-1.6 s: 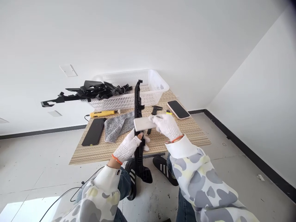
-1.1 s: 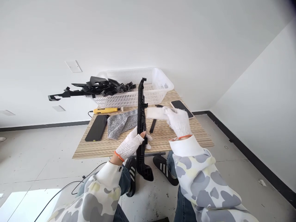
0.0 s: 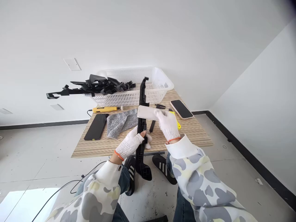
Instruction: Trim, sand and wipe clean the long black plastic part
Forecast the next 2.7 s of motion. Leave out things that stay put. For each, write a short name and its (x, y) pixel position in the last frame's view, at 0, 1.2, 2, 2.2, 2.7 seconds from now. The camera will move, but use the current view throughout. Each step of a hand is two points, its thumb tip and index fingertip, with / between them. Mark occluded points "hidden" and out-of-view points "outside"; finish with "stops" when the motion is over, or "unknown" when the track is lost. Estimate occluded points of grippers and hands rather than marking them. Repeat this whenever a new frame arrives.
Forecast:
gray and white sanding block: (149, 113) (151, 113) (150, 112) (164, 104) (161, 108)
left hand: (148, 130)/(146, 133) (149, 129)/(145, 133) (149, 128)/(145, 132) (149, 129)/(145, 133) (144, 125)/(146, 131)
right hand: (151, 111)/(155, 118) (156, 115)/(160, 113) (159, 110)/(166, 112) (162, 109)/(169, 113) (162, 111)/(162, 100)

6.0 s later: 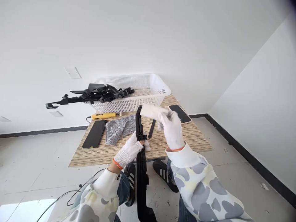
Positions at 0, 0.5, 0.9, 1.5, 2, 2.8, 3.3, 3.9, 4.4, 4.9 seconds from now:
long black plastic part: (142, 166) (140, 167) (140, 166) (140, 168) (141, 166) (142, 154) (141, 161) stops
gray and white sanding block: (154, 112) (154, 114) (158, 110) (145, 123) (140, 125) (142, 115) (143, 121) (135, 126) (139, 123) (142, 120)
left hand: (145, 139)/(145, 139) (145, 139)/(144, 140) (146, 139)/(145, 139) (146, 139)/(145, 138) (144, 137)/(144, 139) (147, 133)/(145, 134) (147, 134)/(144, 134) stops
right hand: (155, 115)/(157, 116) (155, 115)/(158, 115) (160, 113)/(162, 114) (153, 119)/(155, 113) (146, 128)/(143, 118) (146, 115)/(150, 120) (145, 123)/(148, 126) (143, 122)/(146, 125) (144, 121)/(147, 124) (147, 119)/(148, 122)

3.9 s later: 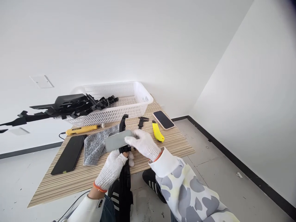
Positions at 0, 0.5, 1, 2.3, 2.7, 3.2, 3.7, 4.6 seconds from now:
gray and white sanding block: (119, 140) (123, 136) (127, 132) (125, 137) (140, 123) (140, 122) (132, 131) (127, 138)
left hand: (131, 150)/(130, 154) (130, 149)/(130, 150) (132, 149)/(130, 149) (131, 148)/(129, 148) (130, 147)/(129, 143) (132, 148)/(131, 149) (132, 149)/(131, 153) (133, 149)/(131, 157)
right hand: (128, 135)/(131, 137) (129, 133)/(133, 136) (132, 131)/(133, 133) (133, 133)/(135, 134) (140, 127)/(145, 128) (142, 126)/(141, 123) (137, 126)/(138, 132) (133, 131)/(136, 135)

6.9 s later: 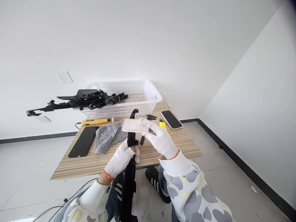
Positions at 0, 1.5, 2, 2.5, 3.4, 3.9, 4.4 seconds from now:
gray and white sanding block: (135, 126) (140, 128) hidden hidden (99, 140) (90, 144) (139, 126)
right hand: (142, 133)/(139, 121) (137, 131)/(139, 130) unknown

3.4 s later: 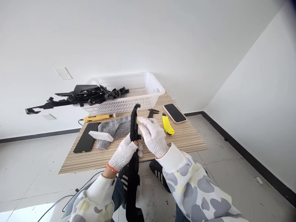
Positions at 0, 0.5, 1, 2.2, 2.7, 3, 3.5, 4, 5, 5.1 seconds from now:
gray and white sanding block: (101, 136) (92, 140) (140, 120) (139, 117) (134, 130) (142, 119) (141, 119) (138, 128) (150, 111) (138, 121)
right hand: (141, 126)/(137, 119) (101, 141)/(98, 130) (143, 119)/(145, 110) (139, 129)/(141, 112) (138, 124)/(141, 129) (144, 119)/(144, 121) (140, 123)/(146, 122) (141, 123)/(142, 127) (149, 116)/(149, 113) (143, 122)/(143, 119)

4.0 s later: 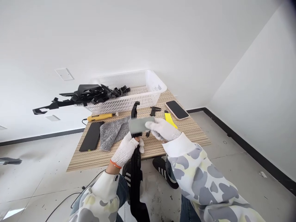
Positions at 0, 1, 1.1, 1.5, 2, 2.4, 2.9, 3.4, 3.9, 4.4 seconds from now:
gray and white sanding block: (142, 125) (153, 107) (142, 118) (153, 109) (144, 115) (149, 113) (150, 110) (148, 112) (147, 112) (149, 115)
right hand: (144, 120)/(146, 124) (152, 113)/(152, 110) (147, 119)/(147, 116) (154, 113)/(153, 110) (145, 118)/(148, 108) (149, 114)/(149, 117) (149, 113)/(151, 117) (148, 115)/(150, 118) (147, 115)/(150, 119) (154, 119)/(152, 110)

